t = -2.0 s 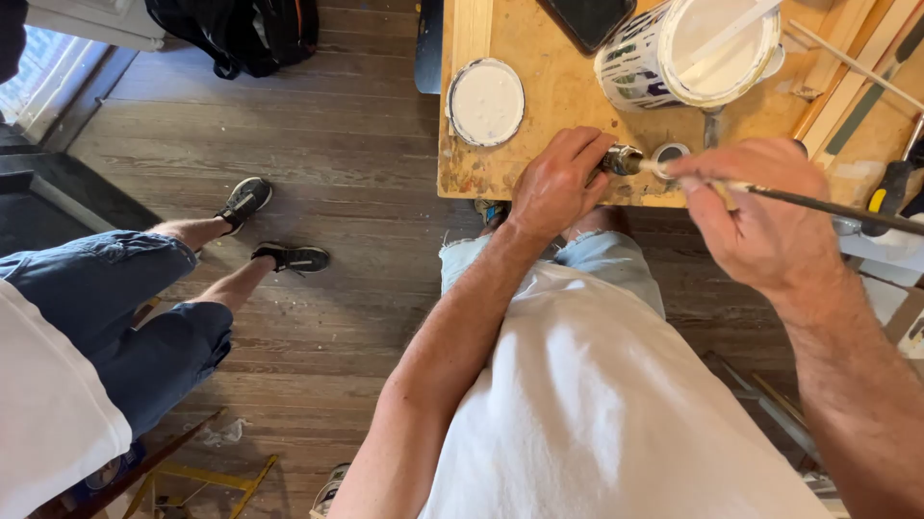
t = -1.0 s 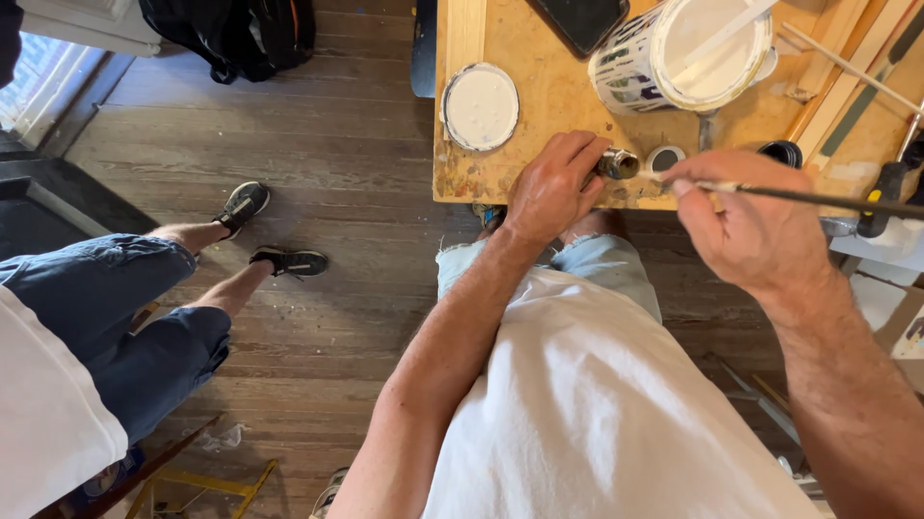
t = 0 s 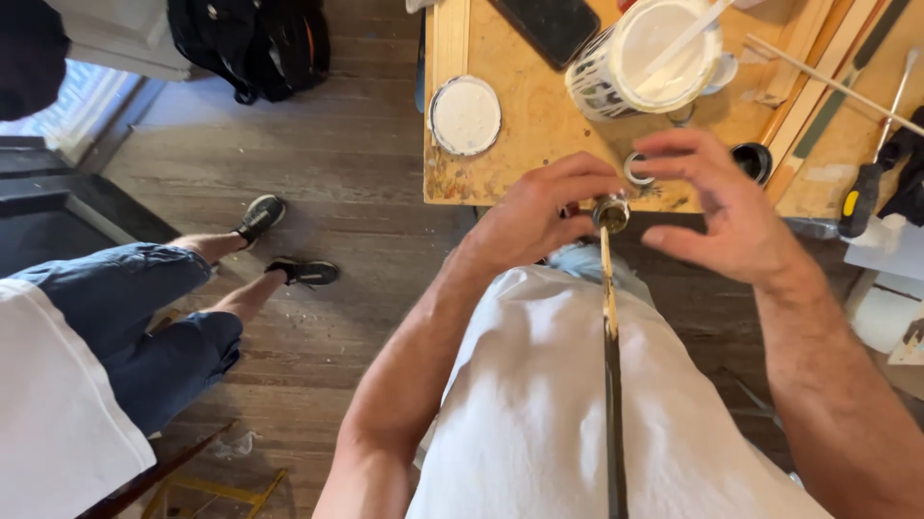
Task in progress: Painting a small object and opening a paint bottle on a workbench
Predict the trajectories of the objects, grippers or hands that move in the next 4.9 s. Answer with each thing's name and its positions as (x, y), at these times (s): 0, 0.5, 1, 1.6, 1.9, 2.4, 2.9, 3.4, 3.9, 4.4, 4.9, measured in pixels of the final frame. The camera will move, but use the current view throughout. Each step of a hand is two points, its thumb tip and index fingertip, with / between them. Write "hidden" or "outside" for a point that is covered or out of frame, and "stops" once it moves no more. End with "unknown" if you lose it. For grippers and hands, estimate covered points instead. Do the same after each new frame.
small glass jar: (609, 213) (638, 235) (678, 195) (690, 187) (678, 180) (653, 169) (625, 167) (606, 168) (601, 171) stops
long dark-handled brush: (612, 368) (612, 368) (612, 368) (612, 368) (612, 368) (612, 368) (835, 206) (815, 199) (752, 198) (729, 205) (736, 198)
left hand: (596, 223)/(625, 191) (643, 240)/(665, 216) (653, 210)/(682, 169) (699, 213)/(697, 182) (683, 208)/(687, 168) (658, 194)/(660, 157) (599, 185)/(607, 147) (592, 186)/(595, 148) stops
right hand: (645, 237)/(635, 171) (646, 254)/(639, 205) (685, 216)/(703, 163) (708, 214)/(739, 136) (733, 175)/(732, 153) (705, 214)/(732, 167) (709, 182)/(720, 188) (700, 189)/(694, 185) (646, 175)/(659, 184) (628, 185)/(639, 190) (628, 183)/(630, 187)

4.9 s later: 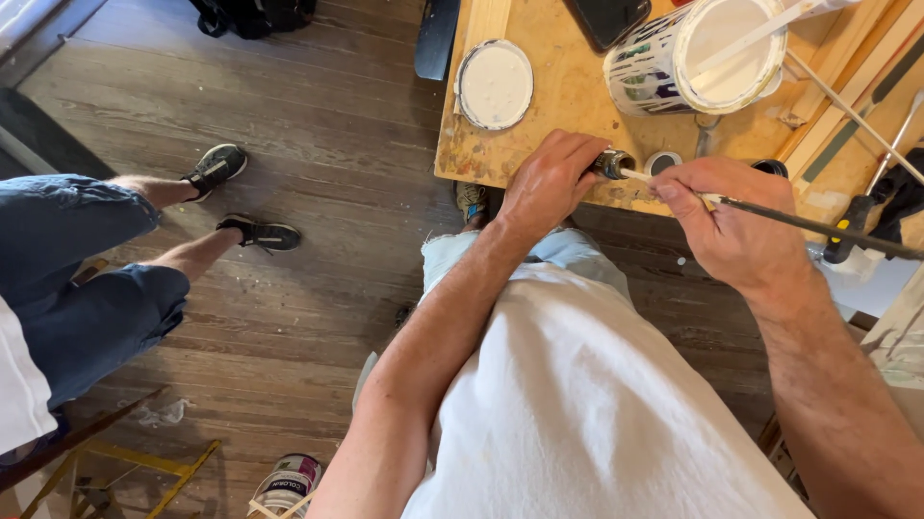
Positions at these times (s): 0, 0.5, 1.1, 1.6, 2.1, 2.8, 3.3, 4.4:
small glass jar: (612, 164) (613, 164) (614, 164) (615, 165) (612, 165) (613, 163) (616, 165) (653, 196)
long dark-handled brush: (765, 213) (764, 206) (760, 204) (758, 209) (759, 207) (754, 210) (764, 195) (864, 250)
left hand: (601, 176)/(608, 143) (603, 175)/(607, 145) (604, 176)/(608, 146) (599, 174)/(607, 143) (597, 174)/(608, 145) (595, 174)/(607, 145) (599, 175)/(609, 142) (644, 206)/(649, 175)
right hand: (661, 183)/(658, 188) (666, 175)/(689, 200) (660, 168)/(665, 180) (663, 175)/(673, 194) (659, 173)/(659, 177) (651, 177)/(650, 176) (658, 175)/(666, 193) (751, 211)/(730, 216)

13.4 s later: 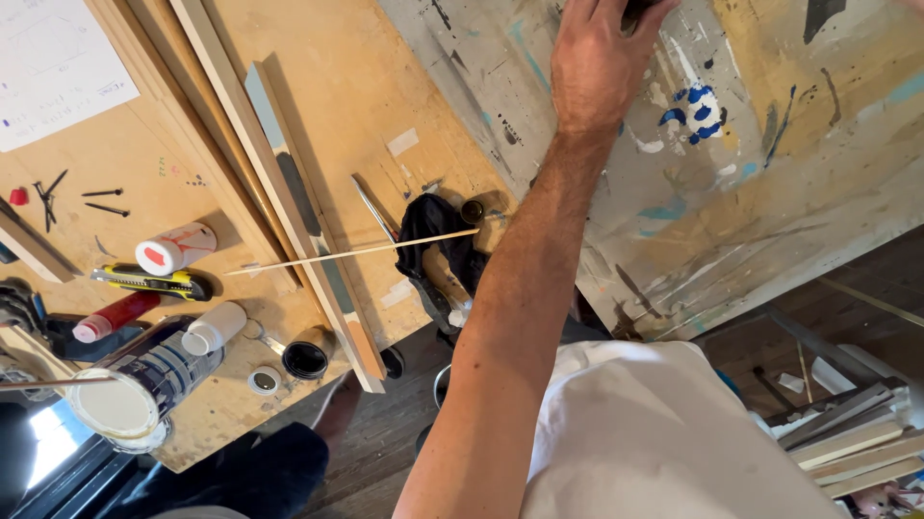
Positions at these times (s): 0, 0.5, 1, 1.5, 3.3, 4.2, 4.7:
small glass jar: (635, 12) (636, 15) (658, 35) (636, 233) (198, 436) (208, 418) (203, 422)
long dark-handled brush: hidden hidden (804, 28) (818, 441) outside stops
white stirring stick: (55, 383) (55, 383) (55, 383) (55, 383) hidden (45, 366) (71, 374)
left hand: (672, 11)/outside (666, 21)/outside (664, 68)/(631, 21) (642, 248)/(615, 219) (204, 431)/(180, 422) (222, 421)/(198, 407) (216, 422)/(190, 411)

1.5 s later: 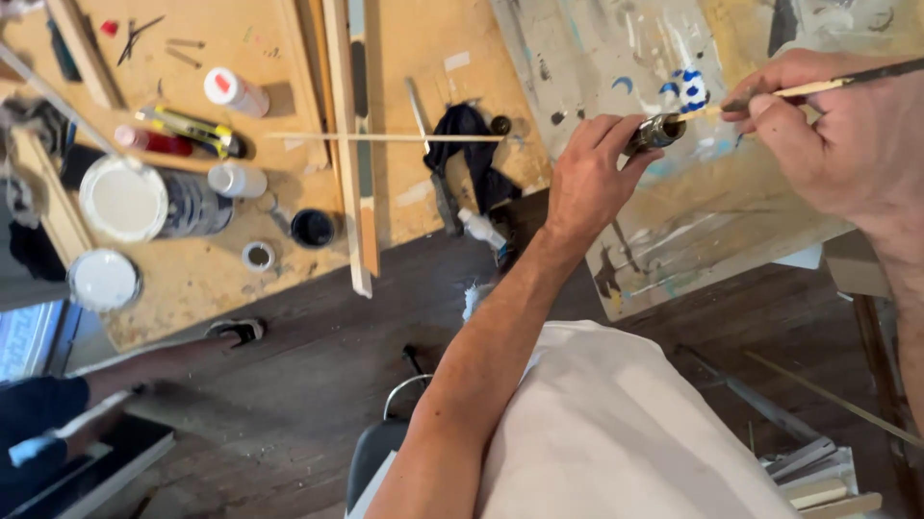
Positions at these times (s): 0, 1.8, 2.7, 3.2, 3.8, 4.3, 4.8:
small glass jar: (657, 133) (147, 295) (174, 283) (163, 286) (167, 283) (158, 283) (154, 283)
long dark-handled brush: (808, 88) (104, 308) stops
white stirring stick: (58, 104) hidden (122, 111) (138, 135) (163, 158) (174, 136) (168, 141)
left hand: (658, 155)/(642, 119) (201, 288)/(184, 269) (218, 290)/(204, 264) (215, 285)/(197, 262) (219, 283)/(198, 260) (213, 283)/(196, 262) (211, 282)/(194, 262)

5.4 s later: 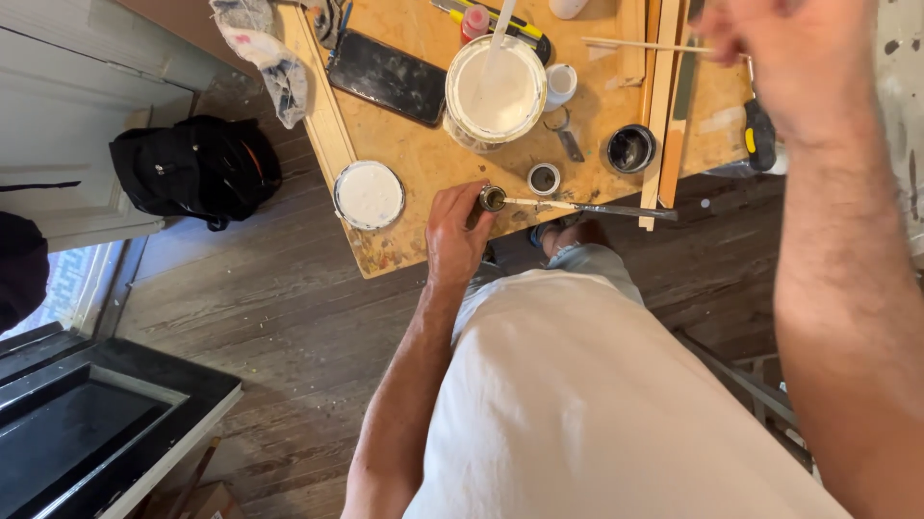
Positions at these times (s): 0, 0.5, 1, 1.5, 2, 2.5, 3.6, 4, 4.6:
white bottle of red paint: (569, 6) (569, 6) (621, 75) (681, 155) (578, 258) (543, 259) (532, 251) (565, 236) (603, 220)
white bottle cap with red mark: hidden hidden hidden (687, 135) (561, 270) (524, 271) (498, 259) (440, 187) (437, 177)
left hand: (493, 211)/(485, 182) (497, 209)/(485, 183) (498, 207)/(479, 175) (502, 218)/(460, 182) (570, 290)/(581, 246) (556, 294)/(510, 254) (514, 259)/(485, 244) (449, 200)/(421, 173) (500, 213)/(482, 167)
right hand: (712, 11)/(706, 8) (607, 37)/outside unknown

